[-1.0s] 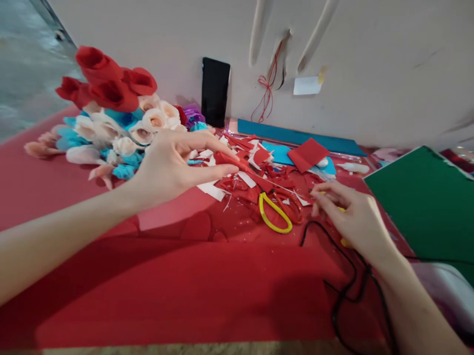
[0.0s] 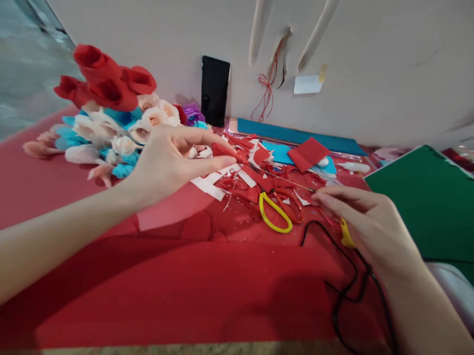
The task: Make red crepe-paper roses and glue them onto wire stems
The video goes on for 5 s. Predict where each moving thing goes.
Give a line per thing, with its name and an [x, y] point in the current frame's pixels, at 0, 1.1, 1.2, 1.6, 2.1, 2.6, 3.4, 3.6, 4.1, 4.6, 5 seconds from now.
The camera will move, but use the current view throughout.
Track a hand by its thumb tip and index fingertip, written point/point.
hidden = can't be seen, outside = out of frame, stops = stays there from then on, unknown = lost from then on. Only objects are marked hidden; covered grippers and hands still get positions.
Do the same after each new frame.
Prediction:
red crepe-paper rosebud on wire stem: [234, 155] [234, 154] [234, 154] [233, 155] [232, 155] [232, 155] [234, 157] [235, 158] [235, 160] [237, 166] [240, 172]
left hand: [232, 161]/[232, 150] [235, 160]/[236, 154] [234, 160]/[235, 154] [235, 163]/[239, 156] [235, 162]/[239, 154] [235, 163]/[240, 155] [235, 165]/[238, 157] [237, 166]/[240, 159] [238, 167]/[241, 160] [241, 172]/[242, 165] [245, 179]/[247, 173]
right hand: [318, 198]/[314, 197] [310, 198]/[306, 196] [310, 198]/[304, 189] [310, 200]/[303, 188] [311, 202]/[300, 189] [308, 203]/[300, 219] [300, 231]/[303, 235] [293, 232]/[296, 234] [295, 227]/[289, 233] [287, 215]/[283, 221] [282, 230]/[285, 230]

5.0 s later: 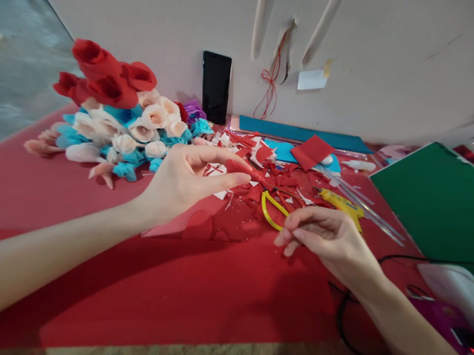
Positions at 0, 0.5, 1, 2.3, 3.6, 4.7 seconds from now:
red crepe-paper rosebud on wire stem: [243, 170] [244, 170] [246, 173] [269, 241] [273, 235] [273, 234]
left hand: [248, 177]/[250, 172] [248, 178]/[249, 173] [249, 180]/[253, 176] [268, 246]/[279, 245] [274, 248]/[279, 251] [273, 256]/[277, 251]
right hand: [286, 231]/[289, 231] [292, 207]/[292, 225] [273, 219]/[265, 202] [277, 256]/[270, 243] [278, 249]/[270, 252] [270, 255]/[265, 263]

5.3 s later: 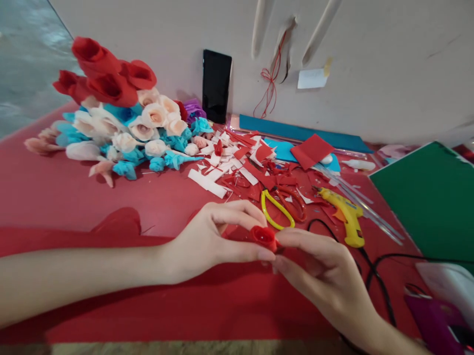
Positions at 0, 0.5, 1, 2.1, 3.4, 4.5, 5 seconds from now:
red crepe-paper rosebud on wire stem: [264, 238] [254, 241] [251, 243] [253, 240] [254, 252] stops
left hand: [273, 258]/[279, 245] [268, 256]/[270, 247] [265, 253]/[270, 251] [264, 248]/[264, 248] [264, 258]/[262, 256] stops
right hand: [271, 255]/[270, 256] [281, 253]/[271, 258] [279, 259]/[271, 263] [276, 253]/[269, 258] [314, 219]/[321, 244] [320, 214]/[316, 232] [333, 217]/[323, 227]

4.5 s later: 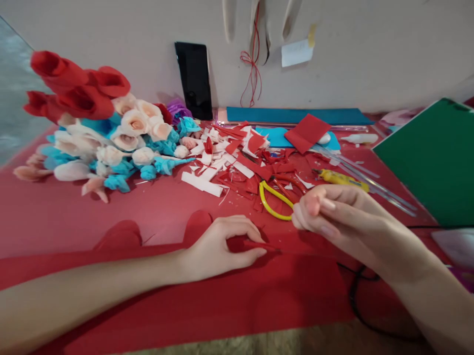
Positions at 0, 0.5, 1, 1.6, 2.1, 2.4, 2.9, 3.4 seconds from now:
yellow hot glue gun: [347, 180] [347, 180] [347, 180] [347, 180] [347, 180] [347, 180] [347, 180] [362, 182]
left hand: [265, 251]/[262, 249] [266, 250]/[262, 249] [264, 251]/[263, 250] [264, 250]/[262, 250] [261, 245]/[262, 245] [260, 245]/[261, 243] stops
right hand: [314, 199]/[312, 219] [328, 201]/[319, 213] unknown

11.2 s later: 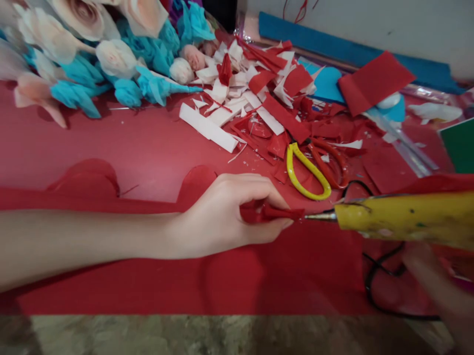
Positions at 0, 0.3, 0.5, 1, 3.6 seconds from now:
yellow hot glue gun: hidden outside [420, 172] [409, 179] [409, 179]

